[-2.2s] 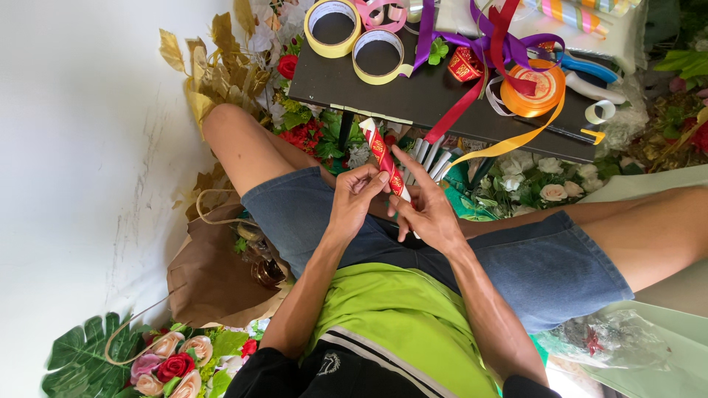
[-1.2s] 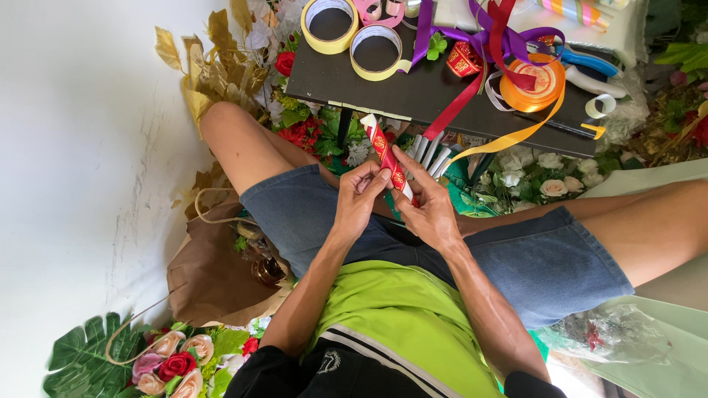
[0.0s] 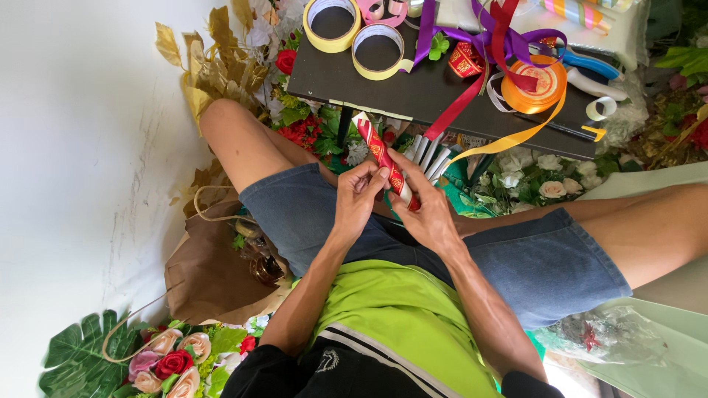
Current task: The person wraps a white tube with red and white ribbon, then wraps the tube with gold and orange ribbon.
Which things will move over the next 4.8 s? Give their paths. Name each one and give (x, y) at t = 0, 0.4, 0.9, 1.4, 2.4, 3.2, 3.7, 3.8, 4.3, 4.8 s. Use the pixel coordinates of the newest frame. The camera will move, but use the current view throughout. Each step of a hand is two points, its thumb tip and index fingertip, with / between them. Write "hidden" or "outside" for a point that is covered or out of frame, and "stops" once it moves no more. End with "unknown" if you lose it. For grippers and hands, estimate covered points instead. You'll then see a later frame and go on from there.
white tube wrapped in red and gold ribbon: (391, 169) (398, 163) (399, 161) (399, 162) (396, 159) (392, 161) (396, 164) (395, 162) (396, 187) (391, 146)
short dark red satin ribbon: (384, 159) (393, 156) (397, 158) (396, 158) (396, 159) (391, 157) (395, 163) (395, 162) (397, 188) (386, 168)
left hand: (388, 167)/(389, 185) (394, 169)/(396, 186) (399, 170)/(401, 188) (400, 172)/(401, 190) (398, 169)/(401, 188) (400, 173)/(401, 193) (404, 181)/(406, 198) (408, 189)/(404, 188) (391, 188)/(390, 175) (382, 173)/(381, 172)
right hand: (393, 193)/(391, 147) (402, 186)/(399, 149) (402, 182)/(403, 145) (403, 184)/(403, 147) (409, 178)/(402, 149) (402, 181)/(399, 149) (407, 175)/(400, 154) (408, 177)/(406, 148) (401, 195)/(400, 152) (458, 182)/(473, 162)

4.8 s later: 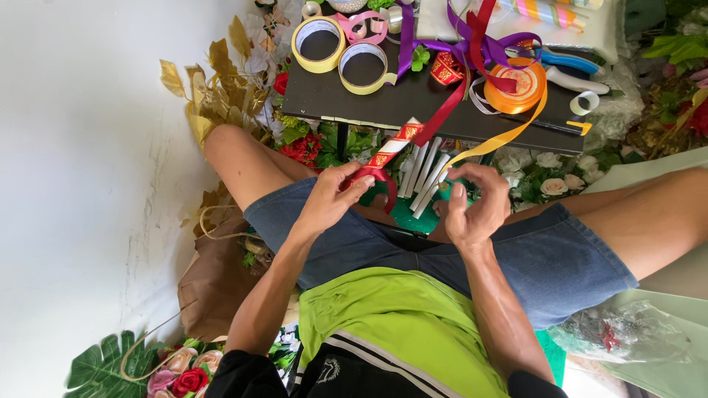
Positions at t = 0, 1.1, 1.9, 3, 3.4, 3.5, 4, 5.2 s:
white tube wrapped in red and gold ribbon: (383, 156) (395, 180) (395, 184) (408, 177) (390, 177) (388, 181) (388, 191) (394, 200)
short dark red satin ribbon: (379, 177) (402, 185) (402, 185) (410, 186) (409, 178) (406, 179) (407, 179) (409, 184)
left hand: (376, 182)/(376, 181) (385, 176)/(396, 187) (386, 188)/(397, 189) (406, 188)/(405, 178) (388, 179)/(398, 192) (387, 178)/(393, 195) (385, 179)/(394, 200) (395, 192)/(413, 188)
right hand: (446, 185)/(459, 165) (416, 180)/(422, 193) (413, 180)/(417, 193) (408, 183)/(413, 190) (426, 175)/(425, 179) (427, 173)/(427, 177) (428, 170)/(429, 175) (423, 174)/(425, 178)

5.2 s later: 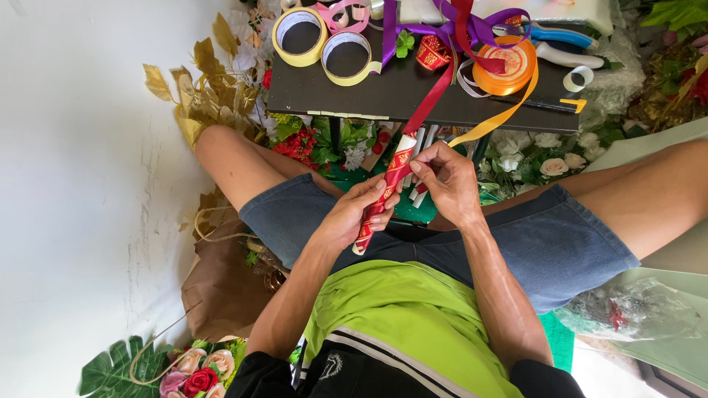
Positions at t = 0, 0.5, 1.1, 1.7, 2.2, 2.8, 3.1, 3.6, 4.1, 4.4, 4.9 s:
white tube wrapped in red and gold ribbon: (385, 192) (390, 199) (392, 170) (375, 202) (377, 206) (378, 211) (379, 214) (380, 218) (381, 203) (371, 221) (370, 224)
left hand: (386, 184)/(404, 179) (390, 186)/(410, 180) (394, 168)/(399, 186) (383, 175)/(394, 197) (387, 184)/(401, 182) (391, 184)/(403, 187) (391, 185)/(402, 184) (390, 179)/(407, 190) (395, 173)/(404, 193) (394, 177)/(404, 192) (397, 179)/(406, 191)

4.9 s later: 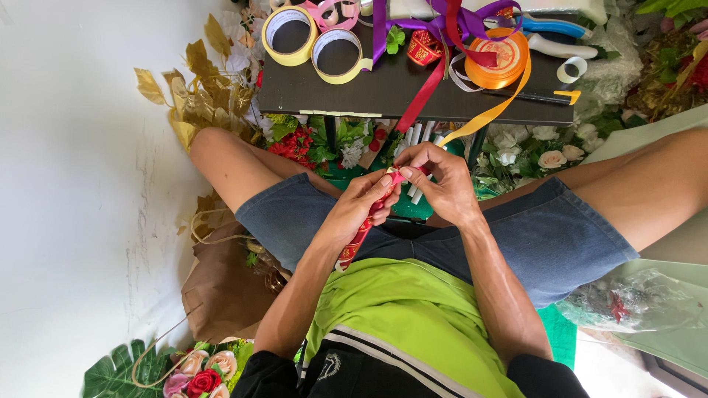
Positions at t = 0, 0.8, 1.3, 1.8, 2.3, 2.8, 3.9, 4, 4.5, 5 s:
white tube wrapped in red and gold ribbon: (365, 222) (367, 224) (363, 180) (345, 210) (373, 195) (372, 191) stops
short dark red satin ribbon: (396, 177) (396, 179) (380, 166) (393, 178) (410, 160) (406, 185) (401, 186) (402, 186) (398, 174) (388, 183)
left hand: (391, 176)/(400, 188) (387, 179)/(405, 175) (375, 173)/(380, 182) (393, 193)/(384, 187) (388, 195)/(388, 201) (385, 190)/(385, 196) stops
right hand: (402, 168)/(410, 175) (400, 169)/(409, 176) (419, 150)/(425, 136) (398, 160)/(395, 171) (400, 175)/(405, 168) (397, 187)/(385, 181) (395, 181)/(386, 176) (398, 183)/(386, 183) (426, 167)/(418, 150) (397, 177)/(389, 178)

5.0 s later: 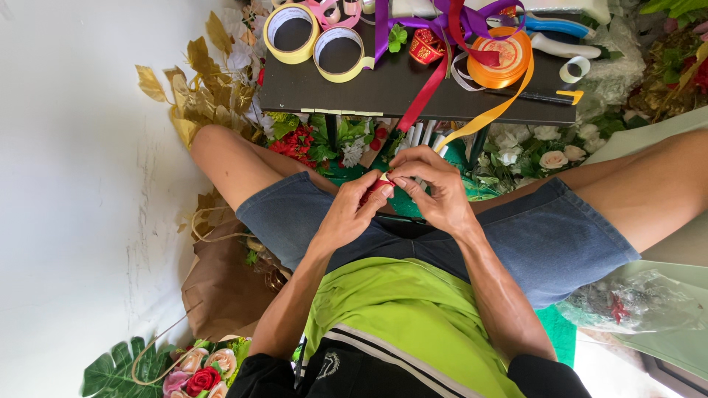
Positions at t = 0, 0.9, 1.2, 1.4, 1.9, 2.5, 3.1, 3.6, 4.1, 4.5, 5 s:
white tube wrapped in red and gold ribbon: (375, 188) (373, 186) (341, 212) (339, 216) (344, 222) (347, 227) stops
short dark red satin ribbon: (388, 182) (381, 183) (349, 165) (347, 165) (353, 167) (359, 174) (361, 174) (359, 177) stops
small piece of pale yellow tape: (376, 114) (376, 114) (376, 114) (366, 115) (362, 160) (348, 167) (347, 167) (349, 166) (362, 170) (355, 168) (356, 168)
left hand: (388, 186)/(390, 196) (384, 182)/(385, 198) (350, 164)/(363, 176) (345, 162)/(361, 175) (349, 164)/(366, 180) (356, 169)/(371, 184) (359, 167)/(375, 176) (356, 167)/(370, 182) (354, 170)/(365, 190) stops
right hand: (398, 176)/(389, 178) (398, 165)/(384, 170) (383, 120)/(382, 111) (374, 110)/(377, 117) (377, 158)/(372, 159) (362, 172)/(356, 172) (363, 176)/(353, 173) (366, 173)/(356, 171) (383, 161)/(380, 167) (363, 169)/(364, 174) (366, 166)/(366, 175)

